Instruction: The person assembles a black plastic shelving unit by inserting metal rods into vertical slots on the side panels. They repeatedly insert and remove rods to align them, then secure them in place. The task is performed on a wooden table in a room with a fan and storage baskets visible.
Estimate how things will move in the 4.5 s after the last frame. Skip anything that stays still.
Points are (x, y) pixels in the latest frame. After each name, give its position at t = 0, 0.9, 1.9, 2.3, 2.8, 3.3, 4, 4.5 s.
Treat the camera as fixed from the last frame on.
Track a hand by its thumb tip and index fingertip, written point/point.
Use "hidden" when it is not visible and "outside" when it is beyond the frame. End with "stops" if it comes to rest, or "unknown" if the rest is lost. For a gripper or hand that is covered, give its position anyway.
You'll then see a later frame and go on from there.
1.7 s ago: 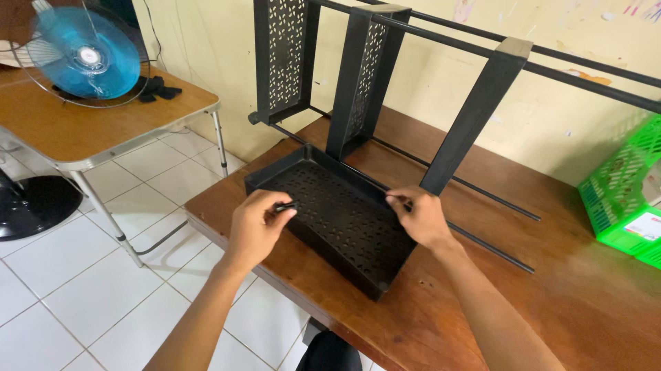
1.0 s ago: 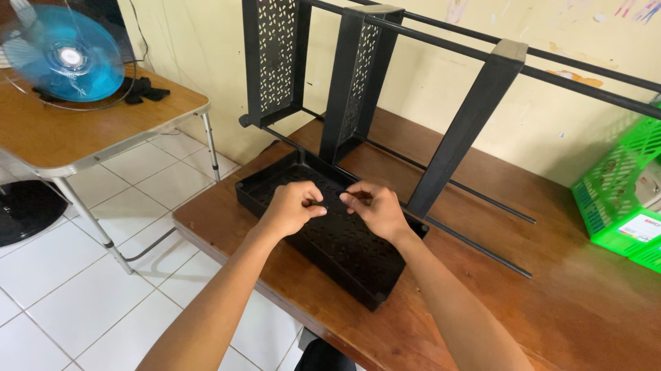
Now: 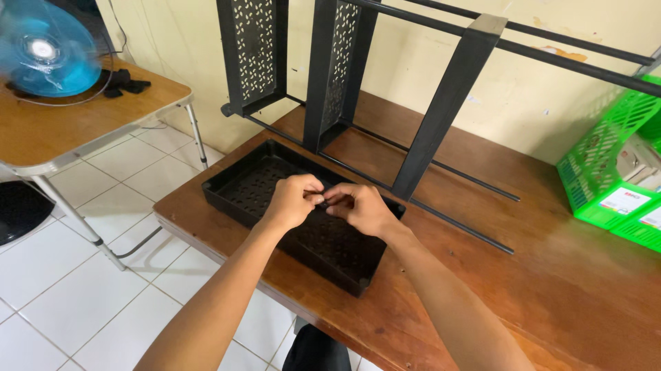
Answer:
black plastic shelving unit: (341, 72) (341, 72) (341, 72) (341, 72) (341, 72) (341, 72) (356, 74) (356, 57)
black metal rod: (475, 181) (475, 181) (475, 181) (475, 181) (475, 181) (475, 181) (507, 179) (532, 124)
small black plastic clip: (319, 200) (320, 207) (302, 199) stops
small black plastic clip: (327, 204) (341, 209) (322, 202) stops
left hand: (322, 198)/(321, 189) (311, 209)/(316, 201) (375, 247)/(393, 220) (427, 243)/(425, 210) (436, 207)/(411, 179) (495, 174)/(502, 152) (495, 125)/(518, 50) (483, 151)/(488, 118)
right hand: (329, 212)/(324, 198) (341, 216)/(343, 204) (481, 249)/(485, 236) (481, 252)/(480, 240) (497, 252)/(495, 240) (554, 195)/(565, 184) (633, 102)/(633, 87) (599, 180)/(601, 155)

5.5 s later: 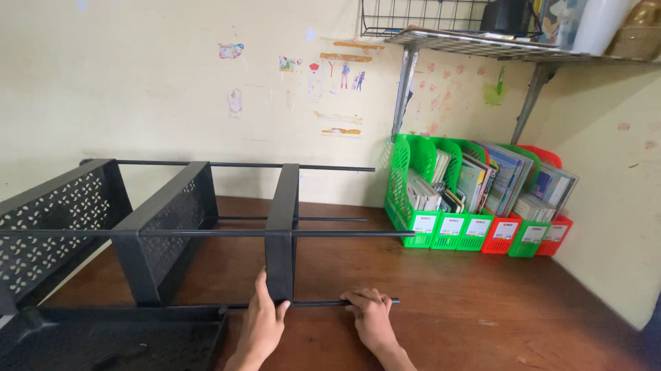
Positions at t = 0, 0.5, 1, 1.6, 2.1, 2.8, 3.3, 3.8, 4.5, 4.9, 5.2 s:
black plastic shelving unit: (174, 229) (173, 228) (170, 237) (170, 239) (182, 236) (191, 192) (173, 209) (174, 214) (168, 212) (151, 209) (183, 197)
black metal rod: (337, 168) (340, 172) (344, 182) (347, 183) (346, 176) (370, 132) (383, 166) (383, 174) (386, 181) (393, 201) (392, 245)
left hand: (288, 300)/(262, 266) (305, 255)/(294, 226) (292, 264)/(296, 233) (310, 240)/(271, 247) (304, 239)/(277, 249) (310, 273)/(284, 253) (311, 295)/(282, 263) (282, 252)/(273, 234) (310, 206)/(282, 158) (312, 226)/(282, 196) (307, 249)/(286, 230)
right hand: (353, 306)/(344, 295) (346, 292)/(338, 284) (327, 254)/(329, 245) (329, 254)/(326, 262) (337, 260)/(333, 256) (333, 293)/(333, 284) (343, 308)/(332, 299) (351, 256)/(347, 247) (343, 181)/(343, 175) (356, 205)/(346, 195) (348, 248)/(346, 234)

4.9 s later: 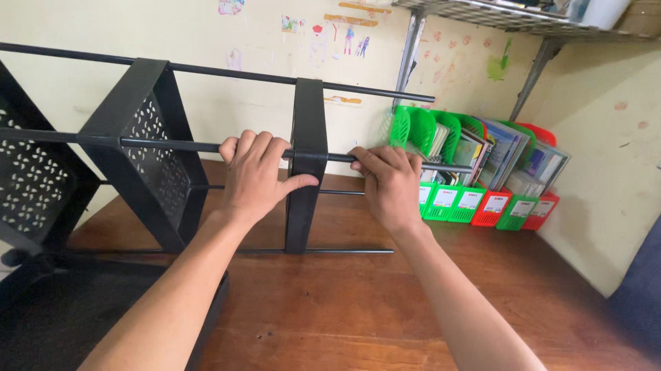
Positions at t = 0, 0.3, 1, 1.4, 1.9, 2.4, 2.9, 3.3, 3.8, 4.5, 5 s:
black plastic shelving unit: (150, 157) (183, 147) (191, 186) (194, 188) (190, 190) (193, 189) (194, 190) (200, 186) (198, 192) (201, 189) (207, 185)
black metal rod: (398, 163) (393, 207) (361, 271) (356, 270) (361, 273) (363, 274) (361, 266) (363, 269) (363, 269) (367, 255) (360, 271)
left hand: (316, 184)/(286, 151) (309, 207)/(288, 188) (289, 266)/(280, 262) (285, 266)/(280, 263) (306, 270)/(283, 259) (301, 273)/(286, 253) (302, 268)/(285, 249) (300, 271)/(287, 254) (301, 268)/(287, 256) (297, 265)/(287, 254) (296, 261)/(286, 249)
right hand: (361, 164)/(353, 152) (351, 207)/(350, 192) (330, 275)/(333, 270) (320, 273)/(326, 263) (319, 277)/(330, 270) (317, 271)/(321, 271) (312, 270)/(317, 259) (313, 270)/(316, 268) (319, 270)/(314, 263) (333, 265)/(325, 259) (339, 284)/(315, 261)

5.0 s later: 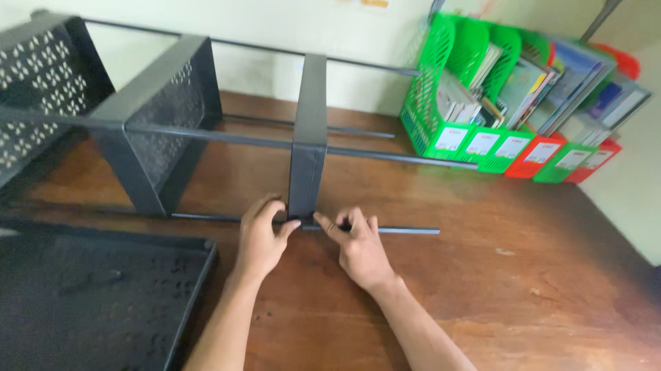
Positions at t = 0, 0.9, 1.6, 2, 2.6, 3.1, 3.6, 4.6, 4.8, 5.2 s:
black metal rod: (372, 229) (310, 213) (350, 219) (322, 204) (338, 205) (306, 194) (304, 220) (335, 212) (336, 212) (343, 218)
left hand: (297, 218)/(284, 203) (241, 209)/(247, 208) (299, 248)/(296, 232) (322, 256)/(319, 245) (324, 246)/(324, 228) (315, 233)/(311, 221) (248, 208)/(249, 193) (262, 219)/(261, 202) (262, 219)/(260, 201) (271, 225)/(269, 213)
right hand: (348, 244)/(320, 218) (381, 219)/(386, 207) (359, 229)/(355, 213) (325, 248)/(324, 233) (329, 249)/(324, 233) (322, 261)/(321, 243) (367, 239)/(366, 226) (395, 221)/(406, 201) stops

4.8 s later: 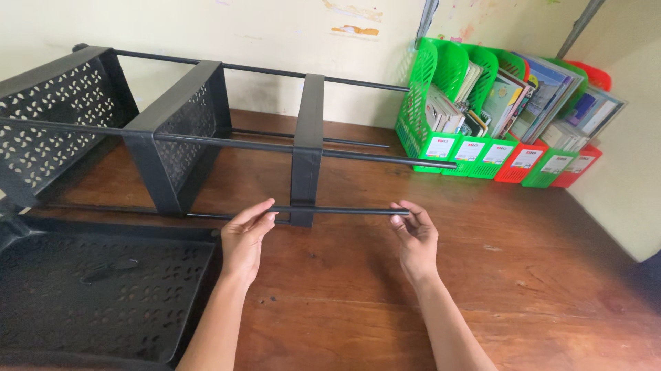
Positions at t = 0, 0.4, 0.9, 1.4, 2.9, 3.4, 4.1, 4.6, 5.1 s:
black metal rod: (339, 210) (346, 215) (367, 211) (278, 253) (341, 237) (334, 205) (337, 210) (357, 214) (350, 208)
left hand: (272, 217)/(269, 201) (280, 223)/(278, 212) (323, 251)/(321, 238) (327, 250)/(326, 242) (343, 245)/(344, 230) (269, 209)/(265, 199) (266, 215)/(271, 207) (309, 248)/(303, 235) (325, 261)/(320, 247)
right hand: (394, 218)/(401, 203) (396, 217)/(403, 201) (350, 234)/(346, 222) (333, 250)/(329, 236) (366, 228)/(361, 214) (393, 211)/(399, 203) (400, 213)/(412, 200) (349, 226)/(350, 212) (341, 236)/(341, 224)

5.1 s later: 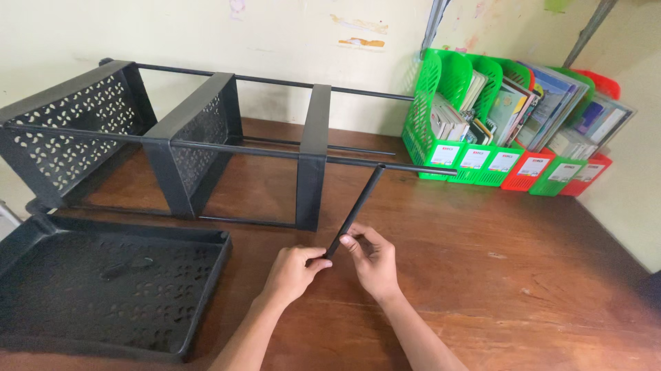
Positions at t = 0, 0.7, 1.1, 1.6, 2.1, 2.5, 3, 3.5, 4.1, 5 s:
black metal rod: (354, 212) (268, 238) (203, 257) (100, 264) (8, 259) (23, 251) (105, 222) (133, 234) stops
left hand: (329, 263)/(325, 250) (229, 228)/(221, 203) (120, 259)/(132, 242) (5, 296)/(5, 277) outside outside (34, 240)/(46, 232) (74, 233)/(74, 226) (74, 237)/(73, 231) (289, 229)/(287, 229)
right hand: (344, 239)/(345, 227) (314, 262)/(309, 245) (276, 271)/(268, 252) (197, 246)/(189, 233) (120, 221)/(114, 212) (122, 217)/(117, 209) (174, 233)/(171, 220) (193, 243)/(200, 240) (189, 245)/(200, 242) (349, 228)/(352, 229)

